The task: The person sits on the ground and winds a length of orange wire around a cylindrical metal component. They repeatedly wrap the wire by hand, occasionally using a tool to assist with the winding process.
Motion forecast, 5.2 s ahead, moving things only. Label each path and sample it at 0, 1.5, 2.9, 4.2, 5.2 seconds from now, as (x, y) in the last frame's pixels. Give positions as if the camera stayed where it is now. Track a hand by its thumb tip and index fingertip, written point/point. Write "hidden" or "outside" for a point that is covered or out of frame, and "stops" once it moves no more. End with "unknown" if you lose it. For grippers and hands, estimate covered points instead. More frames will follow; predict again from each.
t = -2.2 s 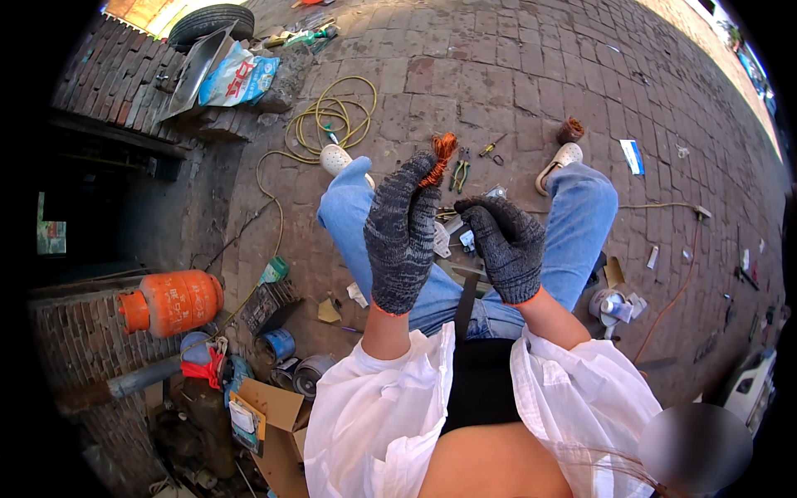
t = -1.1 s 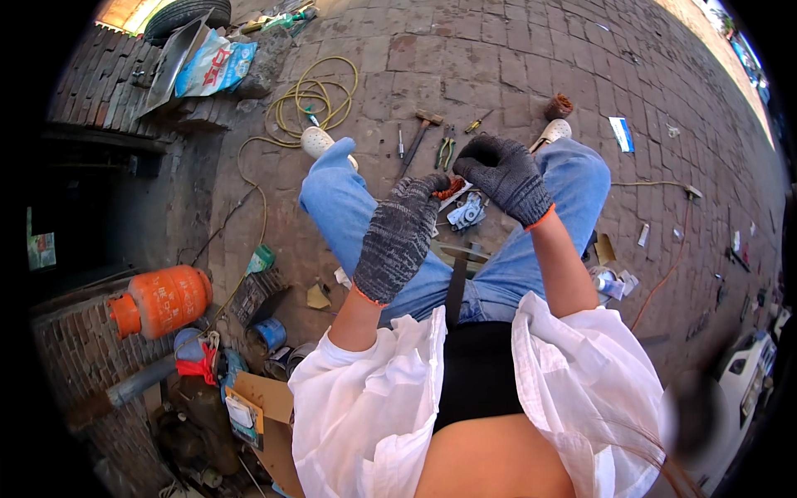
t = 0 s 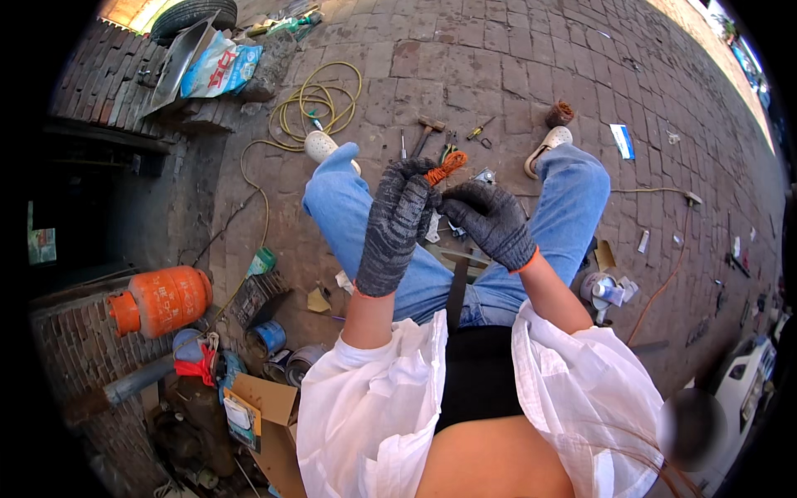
orange copper wire bundle: (443, 168) (437, 177) (445, 180) (454, 184) (446, 202)
left hand: (422, 181)/(429, 169) (417, 182)/(422, 179) (433, 194)/(440, 180) (437, 201)/(446, 184) (435, 192)/(432, 189)
right hand: (449, 209)/(445, 200) (448, 218)/(447, 209) (465, 210)/(464, 204) (460, 198)/(456, 190) (461, 210)/(456, 199)

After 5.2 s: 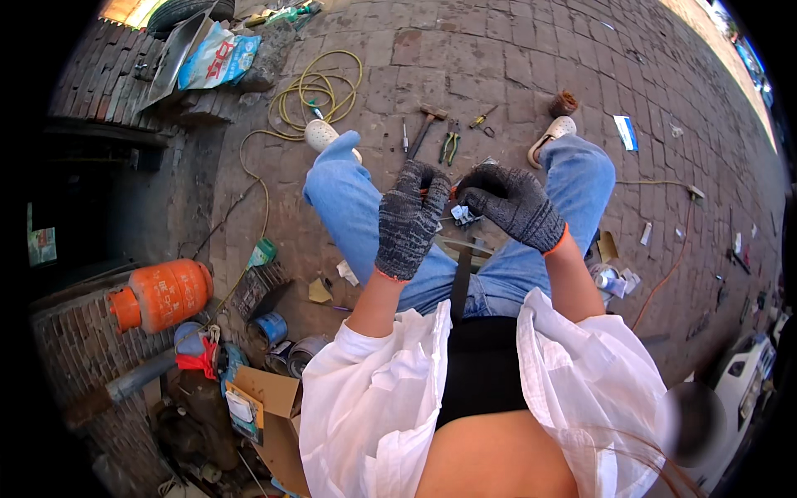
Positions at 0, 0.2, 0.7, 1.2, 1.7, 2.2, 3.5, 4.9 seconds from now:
orange copper wire bundle: (452, 190) (454, 192) (441, 183) (445, 184) (450, 192) (431, 172) (435, 180) (456, 218)
left hand: (441, 181)/(437, 177) (433, 183)/(436, 174) (432, 190)/(428, 169) (428, 181)/(426, 164) (443, 193)/(443, 180) (435, 174)/(430, 169) (437, 185)/(434, 174) (437, 210)/(444, 194)
right hand: (468, 199)/(462, 188) (454, 222)/(446, 210) (452, 231)/(450, 221) (451, 222)/(446, 217) (453, 209)/(449, 202) (460, 212)/(450, 205) (456, 220)/(450, 215) (483, 203)/(475, 198)

